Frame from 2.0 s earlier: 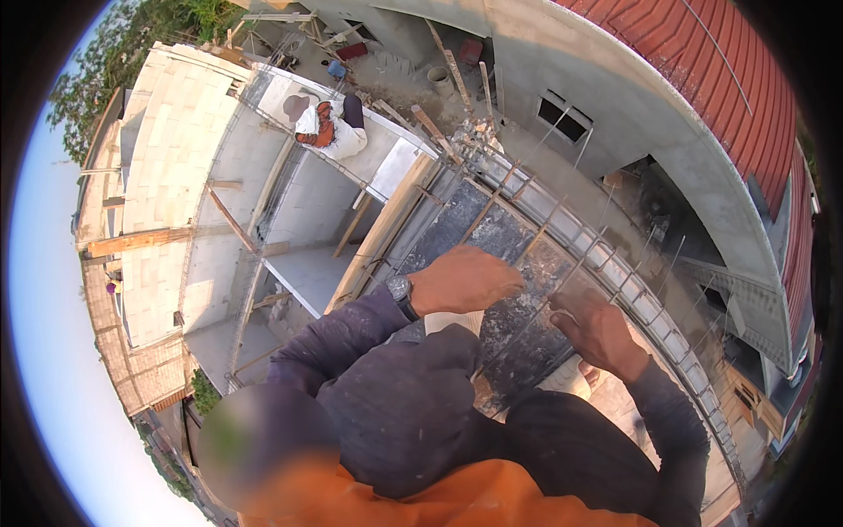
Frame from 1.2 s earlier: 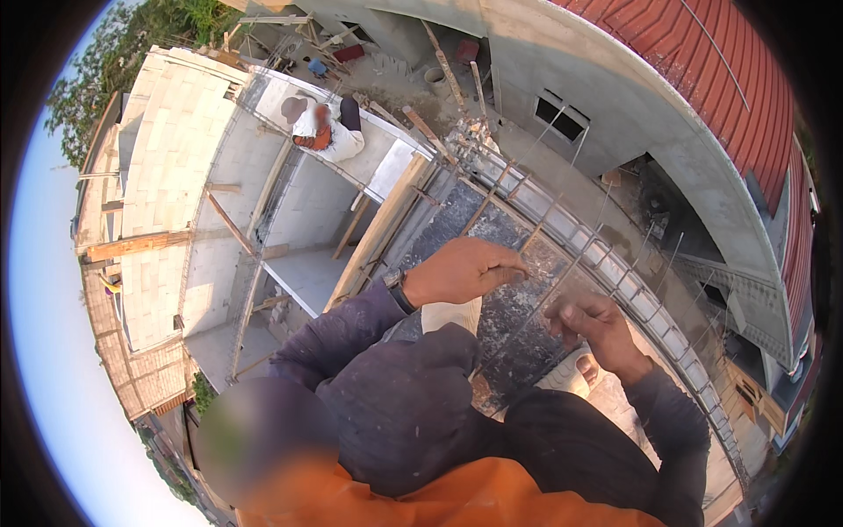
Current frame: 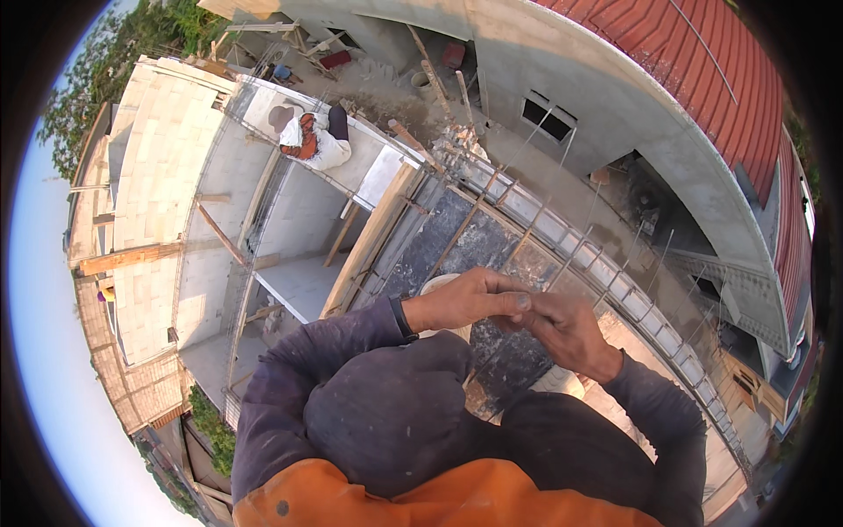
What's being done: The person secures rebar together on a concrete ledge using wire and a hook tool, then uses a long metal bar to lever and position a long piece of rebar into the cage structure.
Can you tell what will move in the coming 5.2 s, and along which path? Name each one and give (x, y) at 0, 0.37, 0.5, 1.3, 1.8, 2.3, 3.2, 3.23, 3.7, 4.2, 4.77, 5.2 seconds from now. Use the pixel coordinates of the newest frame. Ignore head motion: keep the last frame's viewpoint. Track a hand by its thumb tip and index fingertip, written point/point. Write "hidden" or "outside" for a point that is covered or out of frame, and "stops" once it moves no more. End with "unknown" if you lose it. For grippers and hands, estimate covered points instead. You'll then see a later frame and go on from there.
thin tie wire with coiled end: (524, 311) (512, 313) (503, 319) (538, 228) (567, 213) (590, 250) (581, 259) (581, 259) (578, 263) (571, 259) stops
left hand: (525, 303)/(534, 299) (504, 317)/(516, 310) (497, 326)/(514, 313) (529, 222)/(537, 216) (536, 201)/(546, 204) (559, 235)/(554, 234) (571, 241)/(556, 230) (571, 240)/(556, 229) (571, 238)/(553, 225) (562, 235)/(545, 222) (569, 234)/(565, 235) (569, 235)/(567, 239)
right hand: (520, 320)/(520, 317) (511, 337)/(516, 329) (510, 346)/(513, 333) (546, 237)/(537, 249) (589, 237)/(587, 244) (617, 272)/(613, 274) (599, 261)/(598, 258) (597, 262)/(596, 257) (593, 267)/(592, 277) (584, 258)/(577, 268) (583, 257)/(577, 252) (586, 256)/(578, 252)

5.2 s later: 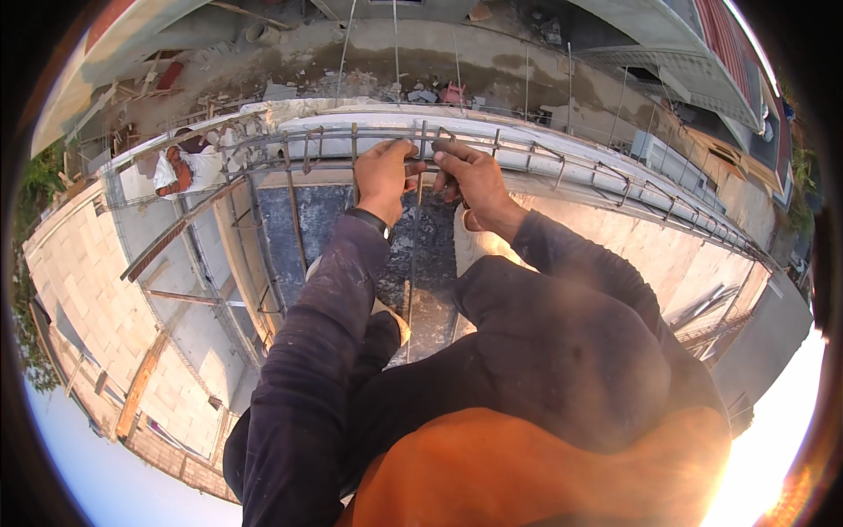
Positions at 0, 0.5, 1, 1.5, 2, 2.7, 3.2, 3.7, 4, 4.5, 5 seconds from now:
thin tie wire with coiled end: (427, 161) (426, 141) (421, 143) (427, 140) (447, 139) (427, 140) (403, 116) (405, 109) (414, 115) (442, 122) hidden
pincer pliers with orange-black handles: hidden hidden hidden hidden hidden hidden hidden (550, 336) (560, 322) (543, 294) (464, 183)
left hand: (407, 143)/(411, 145) (419, 148)/(420, 148) (422, 154)/(418, 151) (420, 148)/(420, 145) (444, 143)/(432, 140) (422, 152)/(421, 143) (371, 96)/(370, 89) (417, 147)/(409, 129) (419, 140)/(413, 133) (416, 142)/(414, 130) (427, 135)/(423, 129)
right hand: (439, 156)/(434, 149) (451, 144)/(438, 137) (416, 141)/(421, 140) (439, 134)/(444, 133) (423, 122)/(443, 140) (441, 131)/(443, 123) (419, 144)/(427, 140) (598, 226)/(591, 226) (536, 318)/(565, 320) (566, 300)/(583, 299) (566, 204)/(546, 154)

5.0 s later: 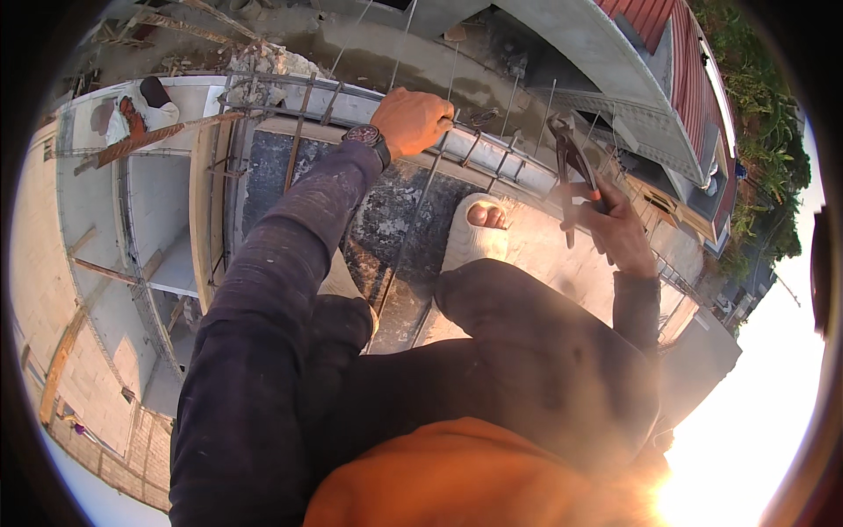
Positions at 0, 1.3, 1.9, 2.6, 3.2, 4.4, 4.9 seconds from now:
pincer pliers with orange-black handles: (574, 161) (476, 123) (513, 129) (457, 81) (485, 95) (504, 102) (512, 127)
left hand: (448, 125)/(443, 118) (447, 122)/(449, 118) (508, 157)/(516, 95) (501, 118)/(489, 87) (502, 119)/(495, 75) (486, 133)/(471, 99) (450, 117)/(440, 109)
right hand: (576, 211)/(565, 166) (527, 131)/(533, 127) (533, 132)/(540, 128) (512, 100)/(476, 73) (525, 104)/(524, 86) (531, 91)/(518, 68) (551, 142)/(555, 124)

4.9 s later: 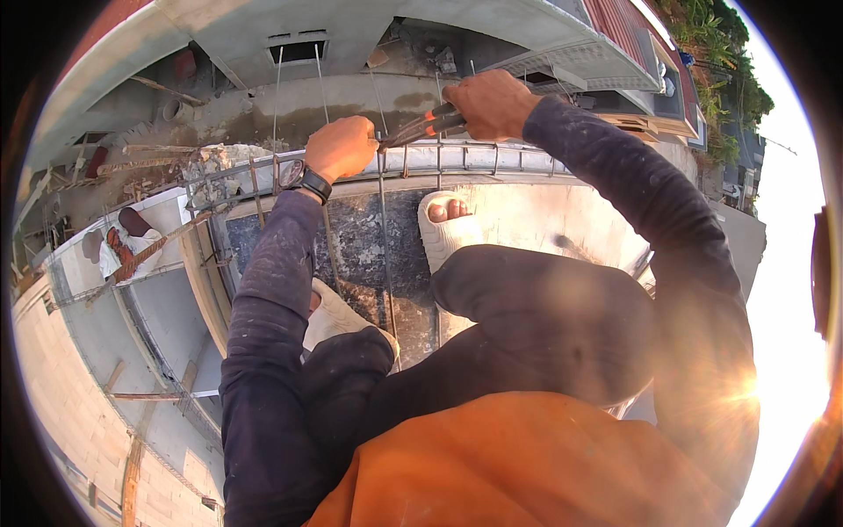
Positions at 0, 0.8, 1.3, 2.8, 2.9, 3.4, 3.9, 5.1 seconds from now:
thin tie wire with coiled end: hidden hidden (486, 227) (531, 241) stops
pincer pliers with orange-black handles: (424, 126) (505, 258) stops
left hand: (374, 143)/(365, 140) (387, 166)/(387, 170) (485, 223)/(476, 181) (571, 498)/(520, 479) (569, 486)/(524, 463) (551, 482)/(520, 449) (571, 457)/(549, 425) (628, 412)/(608, 382)
right hand: (467, 121)/(464, 104) (497, 269)/(510, 260) (509, 223)/(501, 227) (596, 368)/(591, 338) (594, 372)/(590, 342) (688, 329)/(666, 323) (667, 347)/(656, 353) (627, 276)/(624, 281)

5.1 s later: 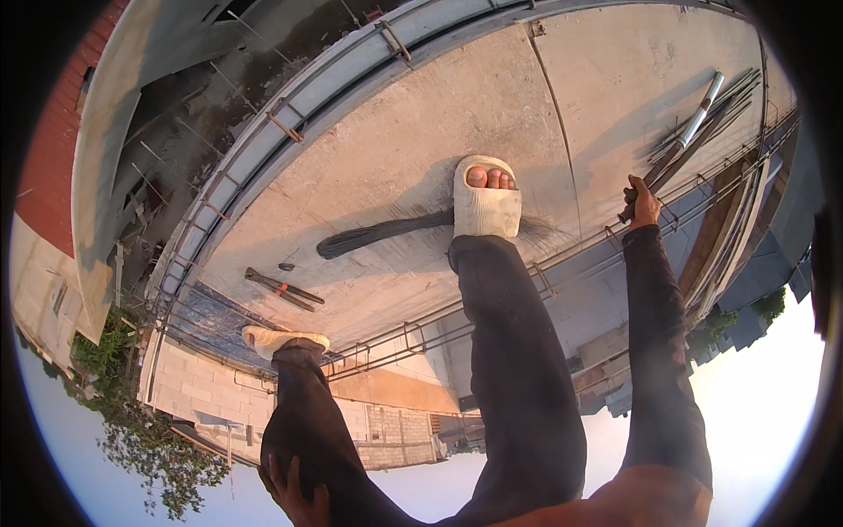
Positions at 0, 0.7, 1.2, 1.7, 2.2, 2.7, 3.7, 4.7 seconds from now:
shiny metal pipe bending lever: (694, 121) (458, 388) (226, 474) (202, 444) (162, 420) (158, 374) (108, 337) (128, 274)
rusty steel bar: (685, 152) (453, 420) (197, 503) (209, 480) (315, 342) (383, 232) hidden (248, 306)
left hand: (321, 482)/(297, 452) (281, 478)/(253, 456) (211, 447)/(229, 432) (210, 440)/(205, 415) (192, 422)/(189, 410) (190, 381)/(188, 384) (99, 380)/(87, 384) (168, 292)/(170, 285)
right hand: (633, 177)/(631, 185) (434, 403)/(423, 402) outside/(249, 526) outside (310, 403)/(322, 400) (330, 311)/(346, 306) (92, 376)/(91, 368) (91, 303)/(101, 301)

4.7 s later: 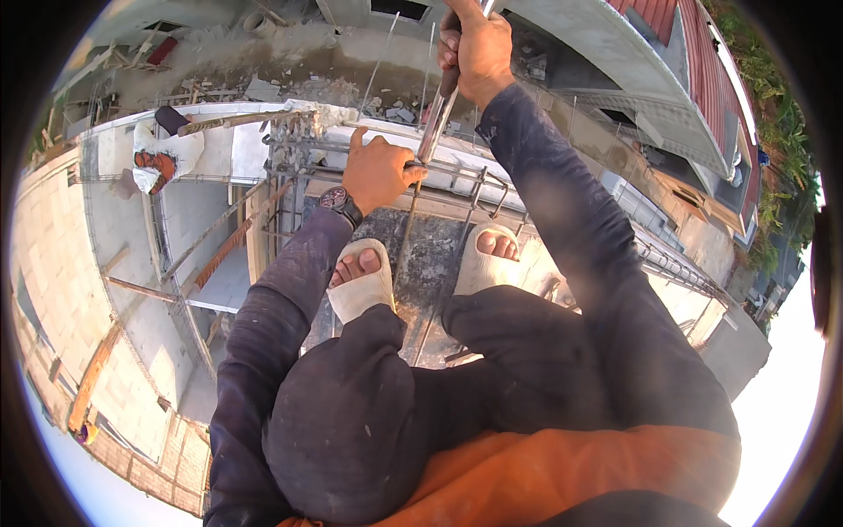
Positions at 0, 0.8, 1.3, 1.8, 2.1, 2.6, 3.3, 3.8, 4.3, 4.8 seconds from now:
shiny metal pipe bending lever: (448, 86) (526, 95) (519, 96) (505, 85) (524, 93) (531, 111) (552, 113) (734, 415) (620, 101) (622, 125)
right hand: outside/(454, 25) (545, 10)/(545, 35) (541, 3)/(532, 24) outside outside/(545, 7) outside/(567, 19) (543, 29)/(548, 53) (510, 157)/(517, 183) outside/(663, 43) (664, 56)/(655, 84)

